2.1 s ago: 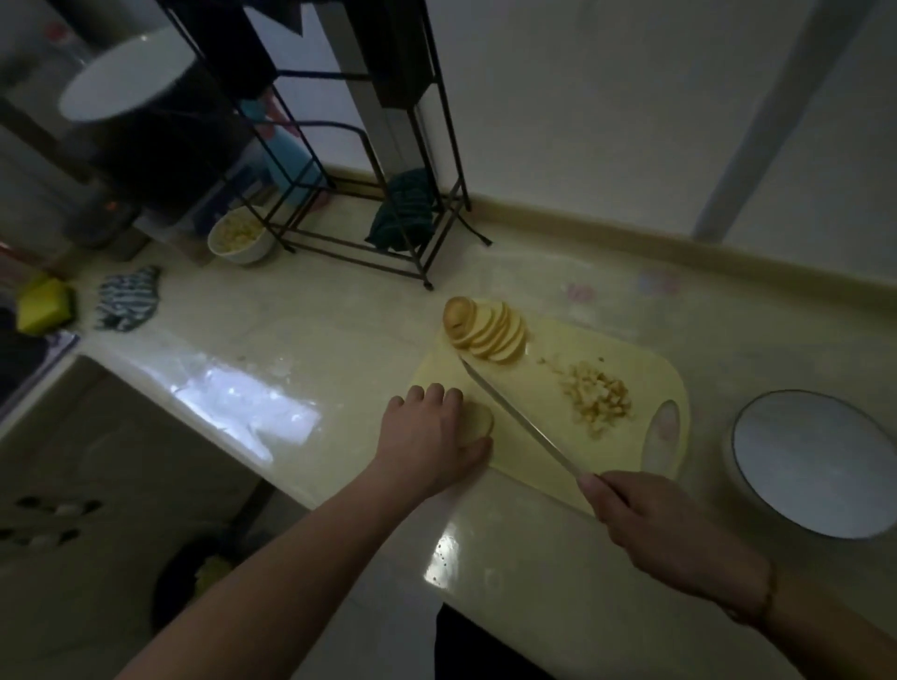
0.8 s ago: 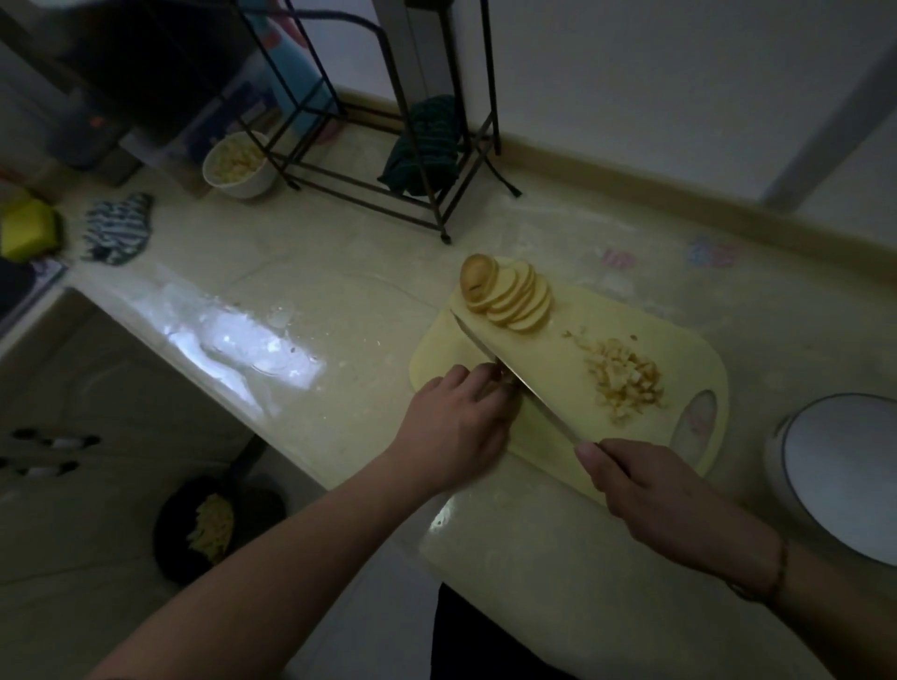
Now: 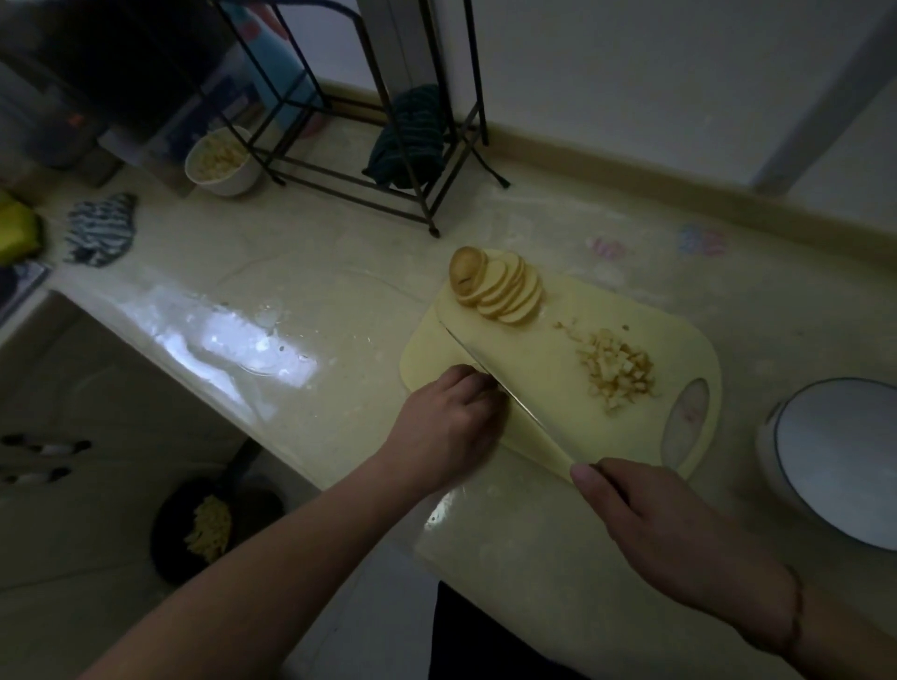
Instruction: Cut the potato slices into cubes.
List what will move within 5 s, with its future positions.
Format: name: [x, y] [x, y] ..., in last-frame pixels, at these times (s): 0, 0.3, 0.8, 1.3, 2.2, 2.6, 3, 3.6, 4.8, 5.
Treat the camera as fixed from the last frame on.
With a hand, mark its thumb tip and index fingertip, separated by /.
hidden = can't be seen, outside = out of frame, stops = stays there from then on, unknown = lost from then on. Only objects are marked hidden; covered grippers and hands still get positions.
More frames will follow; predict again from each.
kitchen cleaver: [520, 404] [539, 422] [542, 418] [527, 392] [523, 405] [519, 402] [539, 424] [526, 391] [532, 429] [513, 408]
right hand: [580, 468]/[612, 513] [605, 492]/[638, 538] [614, 487]/[639, 535] [592, 441]/[614, 498] [582, 465]/[606, 514] [579, 472]/[610, 520] [622, 496]/[636, 547] [589, 445]/[607, 500] [605, 503]/[622, 551] [571, 473]/[594, 522]

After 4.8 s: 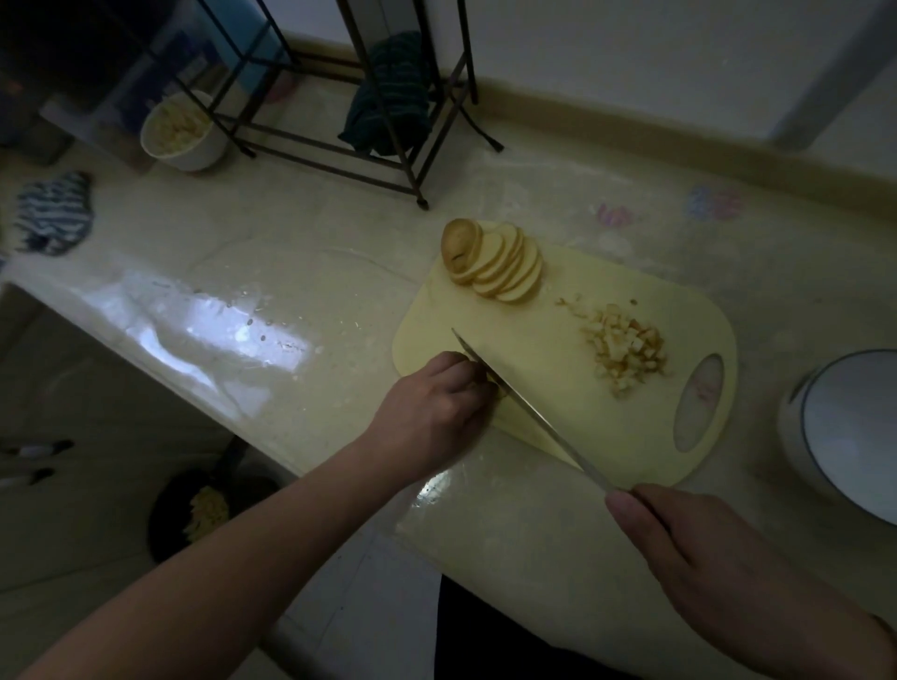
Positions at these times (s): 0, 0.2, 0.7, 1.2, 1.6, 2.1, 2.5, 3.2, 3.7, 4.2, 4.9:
kitchen cleaver: [540, 419] [518, 397] [523, 384] [530, 414] [516, 407] [519, 376] [500, 393] [507, 404] [501, 383] [485, 394] [473, 378]
left hand: [489, 395]/[491, 387] [491, 393]/[494, 385] [487, 396]/[486, 390] [486, 392]/[487, 388] [485, 396]/[489, 392] [488, 394]/[484, 395] [478, 399]/[475, 396] [475, 400]/[479, 392] [469, 397]/[472, 393] stops
right hand: [625, 502]/[640, 546] [586, 468]/[608, 515] [597, 450]/[619, 505] [614, 487]/[640, 537] [587, 480]/[608, 526] [585, 427]/[608, 484] [571, 460]/[606, 513] [578, 465]/[601, 518] [567, 433]/[600, 492] [555, 456]/[595, 507] [540, 430]/[570, 478]

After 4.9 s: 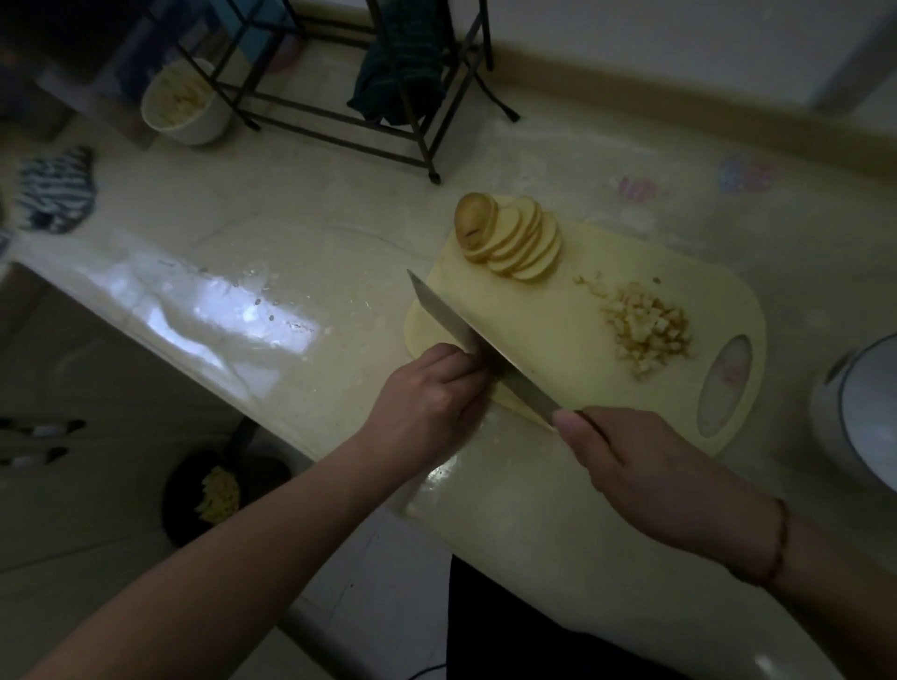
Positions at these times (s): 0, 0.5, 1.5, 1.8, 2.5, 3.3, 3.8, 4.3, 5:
kitchen cleaver: [491, 358] [523, 360] [562, 411] [562, 431] [613, 430] [664, 404] [653, 371] [613, 375] [587, 385]
small batch of potato slices: hidden hidden [522, 355] [523, 354] hidden hidden [551, 393] [551, 393] [525, 361]
left hand: [482, 381]/[485, 374] [498, 366]/[501, 362] [539, 410]/[507, 376] [547, 409]/[513, 380] [575, 392]/[532, 379] [660, 285]/[656, 270] unknown
right hand: [562, 412]/[591, 462] [594, 420]/[634, 468] [603, 463]/[656, 468] [606, 489]/[661, 491] [640, 492]/[697, 509] [706, 474]/[720, 433] [704, 460]/[704, 475] [674, 465]/[699, 512] [660, 481]/[664, 525]

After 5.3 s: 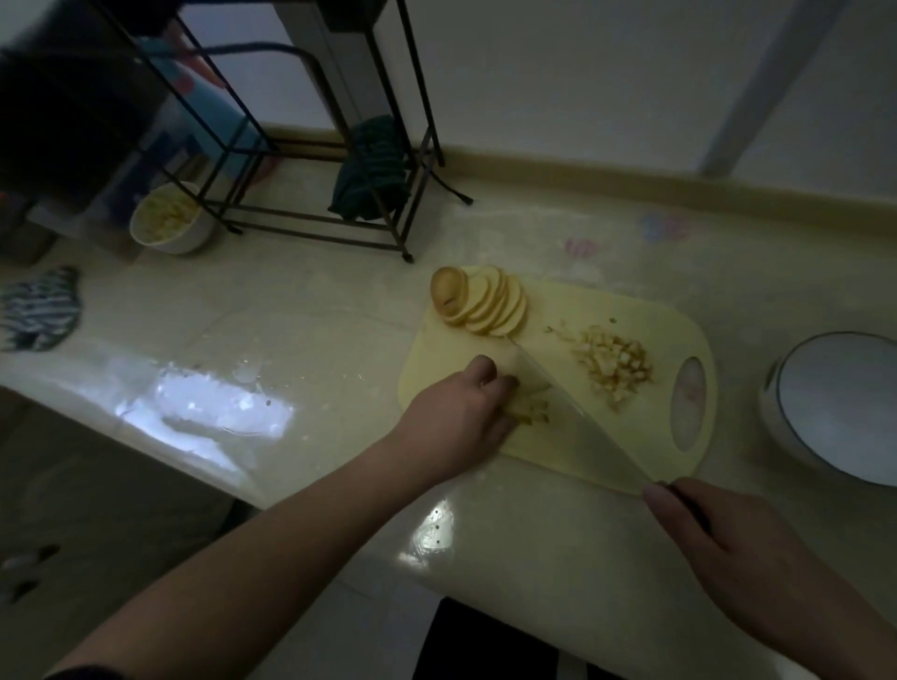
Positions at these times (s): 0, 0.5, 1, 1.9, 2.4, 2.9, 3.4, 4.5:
kitchen cleaver: [590, 419] [557, 440] [571, 435] [534, 408] [535, 424] [551, 440] [551, 417] [527, 418]
left hand: [506, 418]/[507, 375] [513, 422]/[489, 390] [515, 428]/[513, 389] [509, 420]/[490, 395] [508, 409]/[503, 403] [511, 408]/[508, 404] [510, 408]/[500, 410] [499, 416]/[497, 410]
right hand: [664, 494]/[672, 534] [617, 521]/[621, 564] [643, 525]/[628, 543] [587, 473]/[612, 525] [600, 506]/[615, 547] [632, 522]/[610, 543] [617, 477]/[629, 524] [594, 486]/[625, 536]

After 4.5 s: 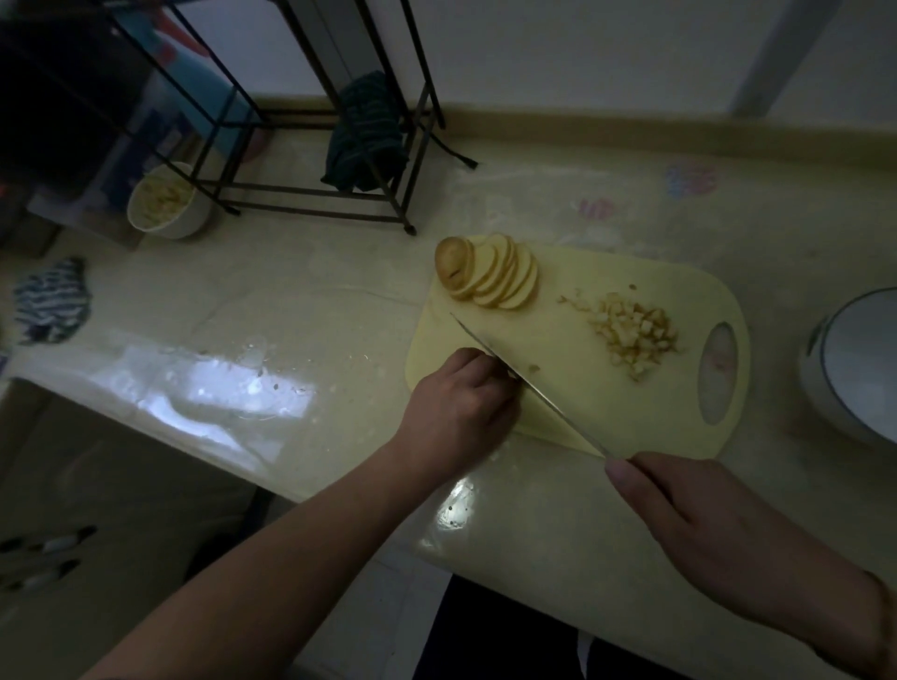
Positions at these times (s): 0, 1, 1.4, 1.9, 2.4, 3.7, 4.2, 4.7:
kitchen cleaver: [540, 395] [542, 377] [537, 386] [550, 389] [548, 373] [544, 374] [530, 392] [520, 390]
right hand: [613, 466]/[648, 518] [624, 426]/[659, 474] [628, 430]/[667, 476] [634, 432]/[677, 477] [628, 406]/[668, 455] [621, 403]/[662, 461] [620, 442]/[661, 486] [604, 435]/[643, 478]

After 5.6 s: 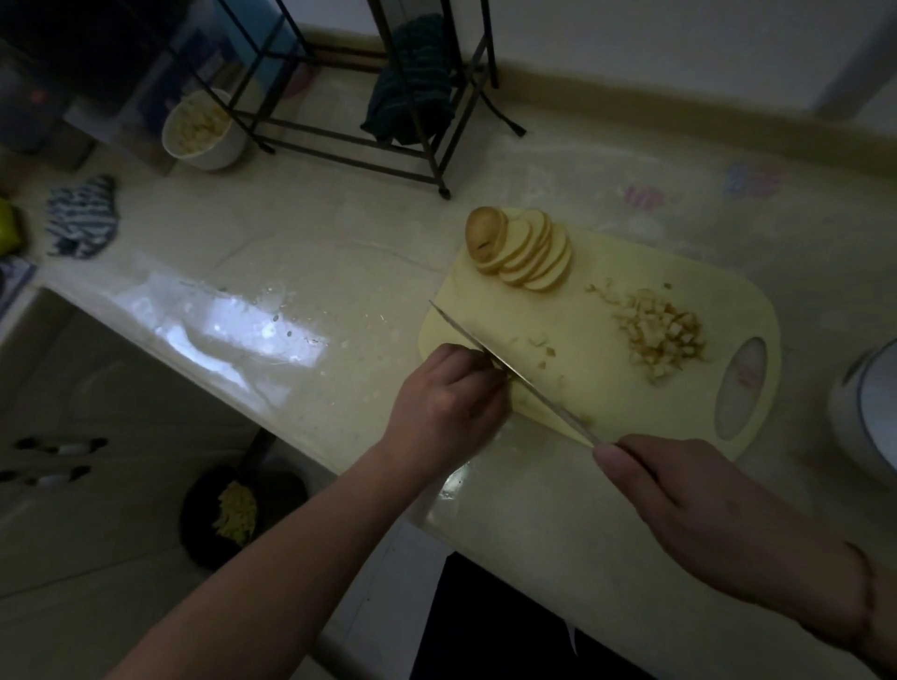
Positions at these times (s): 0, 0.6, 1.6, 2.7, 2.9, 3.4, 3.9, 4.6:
kitchen cleaver: [521, 381] [534, 387] [516, 373] [555, 360] [591, 353] [651, 357] [691, 338] [690, 348]
small batch of potato slices: [524, 384] [535, 384] [546, 378] [544, 373] [575, 362] [630, 347] [661, 327] [652, 312]
left hand: [501, 374]/[497, 373] [501, 375]/[503, 374] [495, 377]/[488, 381] [493, 376]/[489, 378] [501, 376]/[500, 373] [529, 386]/[530, 365] [577, 340]/[570, 335] [617, 347]/[621, 323]
right hand: [609, 452]/[639, 498] [619, 455]/[642, 504] [595, 444]/[629, 495] [623, 410]/[650, 475] [673, 422]/[693, 468] [745, 440]/[760, 492] [779, 409]/[768, 486] [742, 434]/[772, 501]

